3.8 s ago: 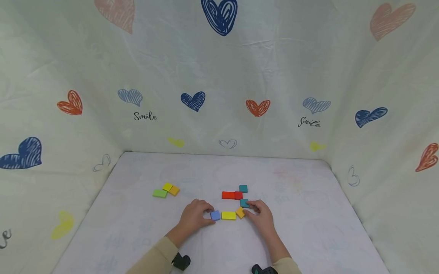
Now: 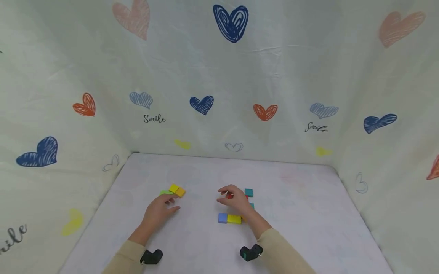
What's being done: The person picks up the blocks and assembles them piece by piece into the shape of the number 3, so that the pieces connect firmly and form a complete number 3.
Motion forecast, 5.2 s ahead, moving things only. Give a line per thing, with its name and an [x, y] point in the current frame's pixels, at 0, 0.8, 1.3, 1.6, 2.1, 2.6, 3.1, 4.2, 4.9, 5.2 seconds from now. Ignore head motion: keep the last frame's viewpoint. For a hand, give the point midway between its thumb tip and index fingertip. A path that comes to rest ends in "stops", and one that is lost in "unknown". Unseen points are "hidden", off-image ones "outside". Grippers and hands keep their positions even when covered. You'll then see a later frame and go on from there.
orange square block: [180, 192] [180, 192] [180, 192] [180, 191] [180, 192] [186, 193] [200, 190] [231, 183] [244, 181] [246, 180]
left hand: [175, 206] [165, 204] [165, 203] [165, 203] [166, 204] [174, 202] [189, 200] [222, 200] [225, 198] [226, 200]
right hand: [216, 197] [182, 198] [178, 196] [176, 195] [177, 195] [182, 196] [196, 192] [228, 184] [241, 182] [244, 182]

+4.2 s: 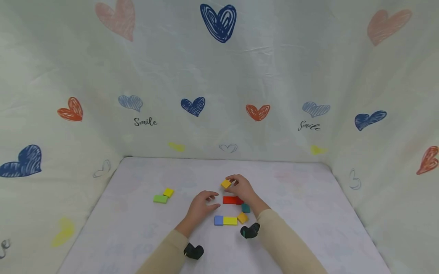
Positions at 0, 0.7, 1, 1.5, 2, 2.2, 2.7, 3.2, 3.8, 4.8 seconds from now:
orange square block: [226, 184] [239, 182] stops
right hand: [223, 186] [236, 183] [239, 183] stops

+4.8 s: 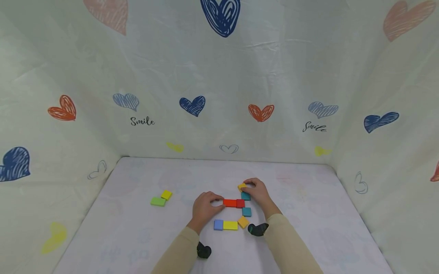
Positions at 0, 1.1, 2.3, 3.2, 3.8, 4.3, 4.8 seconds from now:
left hand: [222, 205] [222, 205] [211, 202] [171, 201] [158, 204] [155, 206] [153, 207]
right hand: [241, 187] [240, 186] [235, 185] [206, 198] [194, 209] [189, 213] [189, 213]

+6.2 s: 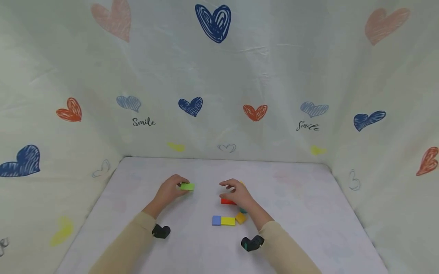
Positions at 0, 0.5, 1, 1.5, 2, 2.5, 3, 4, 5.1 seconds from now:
green rectangular block: [187, 186] [200, 188] [213, 188] [219, 189] [224, 185] [226, 184] [226, 184] [226, 184] [229, 182]
left hand: [185, 190] [199, 191] [212, 191] [219, 192] [223, 188] [225, 187] [220, 186] stops
right hand: [218, 191] [232, 187] [237, 192] stops

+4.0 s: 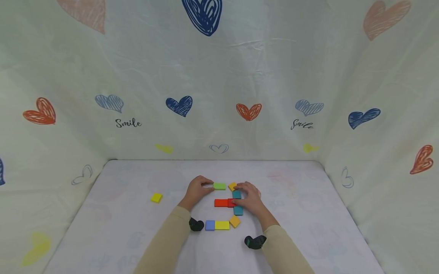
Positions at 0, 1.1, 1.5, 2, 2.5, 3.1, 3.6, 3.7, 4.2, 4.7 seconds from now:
left hand: [211, 188] [214, 186] [214, 186] [214, 185] [214, 185] [214, 185] [214, 186] [213, 185] [197, 189] [180, 194]

